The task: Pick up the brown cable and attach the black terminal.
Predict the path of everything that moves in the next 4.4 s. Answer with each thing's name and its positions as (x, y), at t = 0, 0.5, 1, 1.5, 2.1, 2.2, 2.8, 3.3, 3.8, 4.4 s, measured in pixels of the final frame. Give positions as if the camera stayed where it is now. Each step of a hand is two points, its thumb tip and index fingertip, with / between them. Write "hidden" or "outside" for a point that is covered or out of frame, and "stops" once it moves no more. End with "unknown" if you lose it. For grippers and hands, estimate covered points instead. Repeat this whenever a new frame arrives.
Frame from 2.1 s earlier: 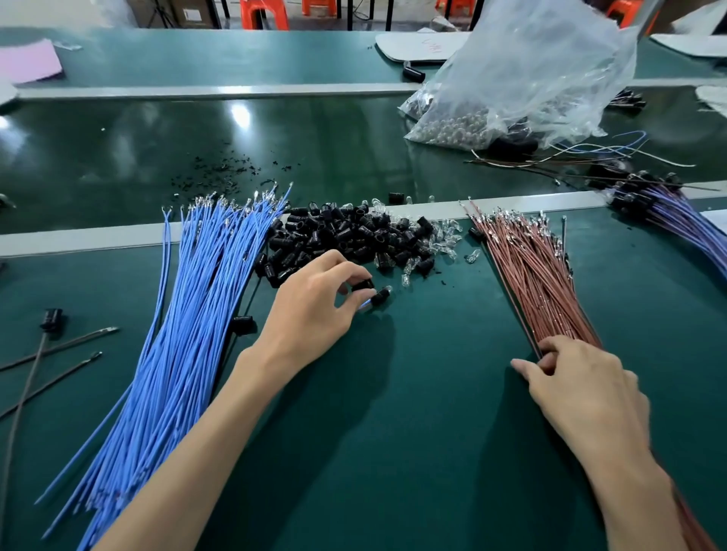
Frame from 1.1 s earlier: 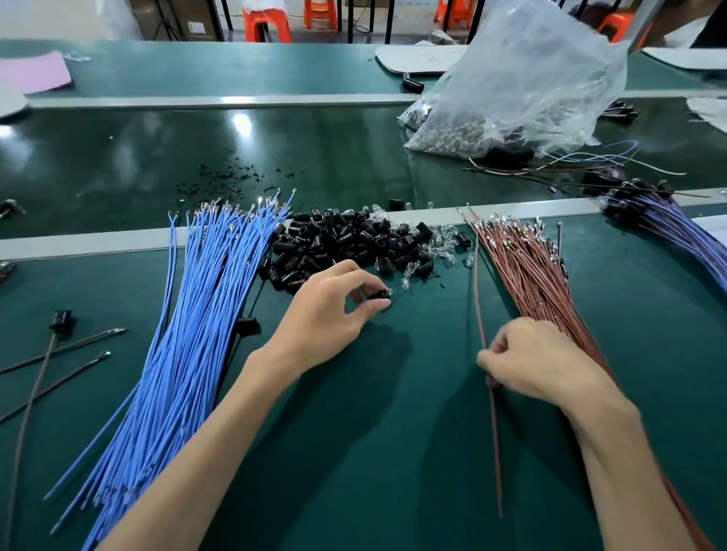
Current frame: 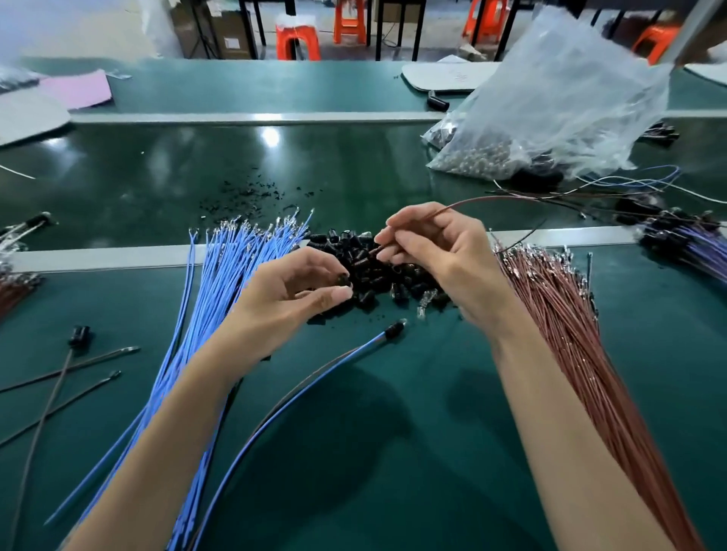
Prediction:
black terminal socket: (341, 281) (332, 252) (352, 252) (355, 265) (359, 275) (358, 272) (345, 254) (348, 255) (345, 263) (348, 270)
brown cable: (500, 197) (478, 206) (463, 213) (459, 211) (459, 210) (459, 211) (452, 211) (456, 218) (460, 208) (454, 222)
left hand: (348, 295)/(347, 278) (348, 259)/(342, 242) (347, 260)/(342, 250) (365, 274)/(361, 261) (365, 276)/(366, 258) (364, 274)/(365, 255) (360, 260)/(352, 242) (360, 260)/(353, 247) (358, 264)/(353, 252) (362, 271)/(360, 260)
right hand: (400, 231)/(389, 227) (382, 242)/(386, 232) (361, 243)/(366, 233) (350, 255)/(357, 251) (347, 263)/(356, 263) (347, 260)/(355, 259) (354, 241)/(355, 243) (356, 242)/(356, 240) (370, 227)/(378, 234) (343, 259)/(357, 257)

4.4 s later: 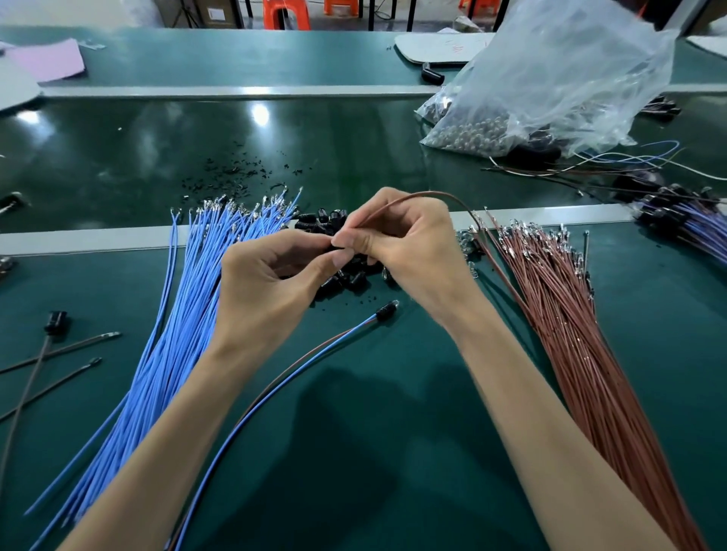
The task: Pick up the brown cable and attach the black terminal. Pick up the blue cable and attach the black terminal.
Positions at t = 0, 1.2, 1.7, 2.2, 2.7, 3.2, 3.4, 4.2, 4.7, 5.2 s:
black terminal socket: (335, 249) (346, 272) (344, 261) (339, 263) (335, 255) (331, 259) (339, 261) (301, 242) (295, 271) (285, 271)
brown cable: (448, 195) (443, 194) (446, 186) (447, 197) (415, 178) (349, 227) (334, 269) (260, 367) (253, 383) (190, 438)
left hand: (351, 249)/(348, 237) (352, 260)/(363, 266) (347, 245)/(368, 255) (345, 244)/(360, 264) (341, 236)/(353, 252) (340, 237)/(348, 253) (347, 243)/(353, 258) (303, 225)/(308, 235) (304, 254)/(306, 268) (268, 260)/(262, 272)
right hand: (330, 237)/(346, 234) (345, 221)/(351, 228) (341, 229)/(355, 230) (373, 201)/(378, 218) (350, 243)/(352, 279) (305, 364)/(309, 386) (295, 423)/(300, 445) (293, 463)/(304, 471) (332, 341)/(309, 340) (243, 312)/(249, 312)

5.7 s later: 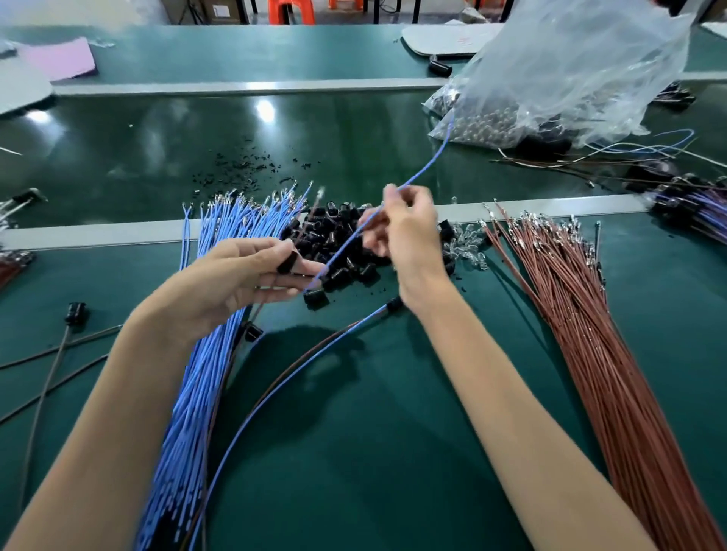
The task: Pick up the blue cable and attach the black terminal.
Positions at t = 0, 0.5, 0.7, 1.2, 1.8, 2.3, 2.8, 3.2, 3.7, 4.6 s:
black terminal socket: (287, 262) (344, 290) (332, 278) (340, 272) (348, 277) (351, 279) (349, 274) (350, 271) (346, 271) (345, 279)
brown cable: (231, 364) (273, 374) (266, 369) (265, 375) (261, 375) (256, 378) (358, 233) (359, 229) (359, 225) (360, 233)
blue cable: (400, 190) (376, 221) (395, 211) (440, 195) (431, 199) (427, 200) (437, 184) (448, 185) (428, 212) (383, 235)
left hand: (299, 244)/(304, 266) (350, 279)/(361, 290) (336, 264)/(347, 276) (341, 258)/(351, 270) (352, 266)/(359, 275) (360, 269)/(362, 272) (358, 262)/(352, 260) (357, 260)/(352, 259) (354, 260)/(348, 258) (357, 264)/(353, 263)
right hand: (388, 190)/(390, 199) (349, 267)/(348, 272) (369, 237)/(372, 246) (374, 236)/(382, 234) (362, 247)/(367, 249) (360, 244)/(361, 247) (365, 243)/(368, 243) (367, 241)/(367, 240) (350, 247)/(352, 250) (377, 219)/(388, 230)

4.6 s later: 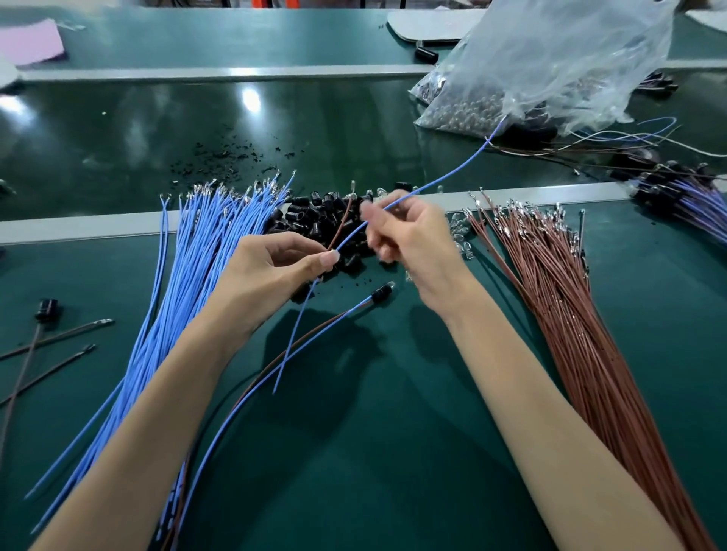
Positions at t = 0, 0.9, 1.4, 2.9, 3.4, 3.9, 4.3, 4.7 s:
black terminal socket: (327, 269) (331, 277) (332, 276) (336, 296) (341, 286) (343, 264) (316, 245) (283, 235)
brown cable: (342, 223) (238, 359) (235, 381) (229, 365) (239, 370) (240, 371) (260, 359) (290, 371)
blue cable: (366, 224) (335, 274) (279, 334) (258, 373) (258, 378) (270, 368) (284, 365) (315, 389)
left hand: (338, 254)/(336, 253) (347, 264)/(342, 268) (344, 264)/(339, 268) (347, 292)/(344, 290) (362, 298)/(349, 281) (352, 267)/(352, 260) (318, 231)/(327, 233) (279, 216)/(284, 220)
right hand: (359, 208)/(371, 219) (385, 198)/(374, 217) (360, 223)/(371, 232) (379, 254)/(377, 249) (378, 233)/(377, 227) (378, 208)/(375, 192) (301, 279)/(302, 287) (299, 322)/(309, 325)

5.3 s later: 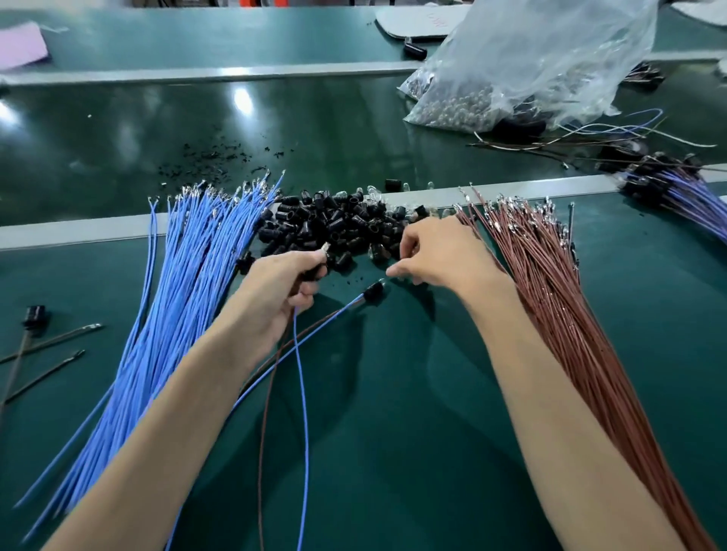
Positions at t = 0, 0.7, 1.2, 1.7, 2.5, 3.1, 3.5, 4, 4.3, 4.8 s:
brown cable: (267, 403) (255, 418) (248, 421) (249, 422) (244, 417) (245, 415) (243, 417) (245, 415) (247, 417) (258, 415)
blue cable: (304, 403) (291, 413) (281, 413) (273, 411) (267, 405) (269, 403) (268, 403) (267, 404) (270, 403) (274, 404)
small clear bulb: (397, 268) (393, 270) (344, 263) (347, 258) (338, 247) (344, 243) (334, 244) (331, 241) (330, 236) (329, 248)
left hand: (321, 256)/(324, 263) (342, 256)/(345, 268) (345, 263)/(345, 271) (344, 263)/(348, 268) (333, 247)/(339, 259) (331, 246)/(339, 255) (331, 242)/(336, 252) (327, 241)/(331, 254) (322, 237)/(327, 251) (326, 249)/(325, 260)
right hand: (386, 273)/(405, 266) (400, 264)/(390, 271) (337, 264)/(339, 266) (345, 250)/(348, 256) (333, 247)/(337, 252) (351, 234)/(335, 230) (336, 251)/(332, 238) (336, 249)/(330, 231) (334, 245)/(327, 212) (334, 245)/(330, 243)

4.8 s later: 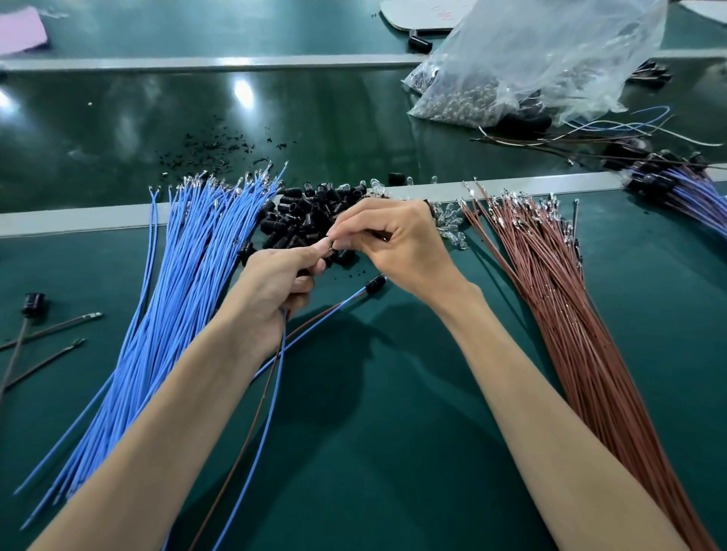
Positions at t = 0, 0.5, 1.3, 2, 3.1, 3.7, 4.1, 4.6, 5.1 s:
black terminal socket: (304, 272) (308, 271) (300, 279) (305, 279) (331, 262) (324, 263) (333, 244) (336, 238) (351, 244)
brown cable: (259, 407) (262, 407) (267, 405) (277, 404) (270, 403) (221, 379) (229, 375) (218, 373) (250, 382)
blue cable: (275, 395) (274, 393) (277, 394) (292, 395) (277, 388) (236, 370) (239, 363) (229, 364) (262, 373)
small clear bulb: (333, 240) (333, 233) (335, 238) (335, 238) (369, 227) (367, 230) (377, 214) (387, 211) (399, 206)
left hand: (329, 241)/(328, 252) (324, 225)/(327, 233) (329, 233)/(334, 240) (331, 239)/(338, 241) (342, 276)/(341, 301) (337, 263)/(329, 301) (330, 245)/(335, 275) (325, 240)/(337, 260) (343, 246)/(354, 272)
right hand: (337, 237)/(333, 235) (336, 239)/(331, 226) (337, 240)/(333, 227) (340, 240)/(333, 228) (369, 234)/(361, 219) (369, 239)/(362, 208) (376, 224)/(371, 194) (372, 229)/(368, 196) (343, 250)/(344, 246)

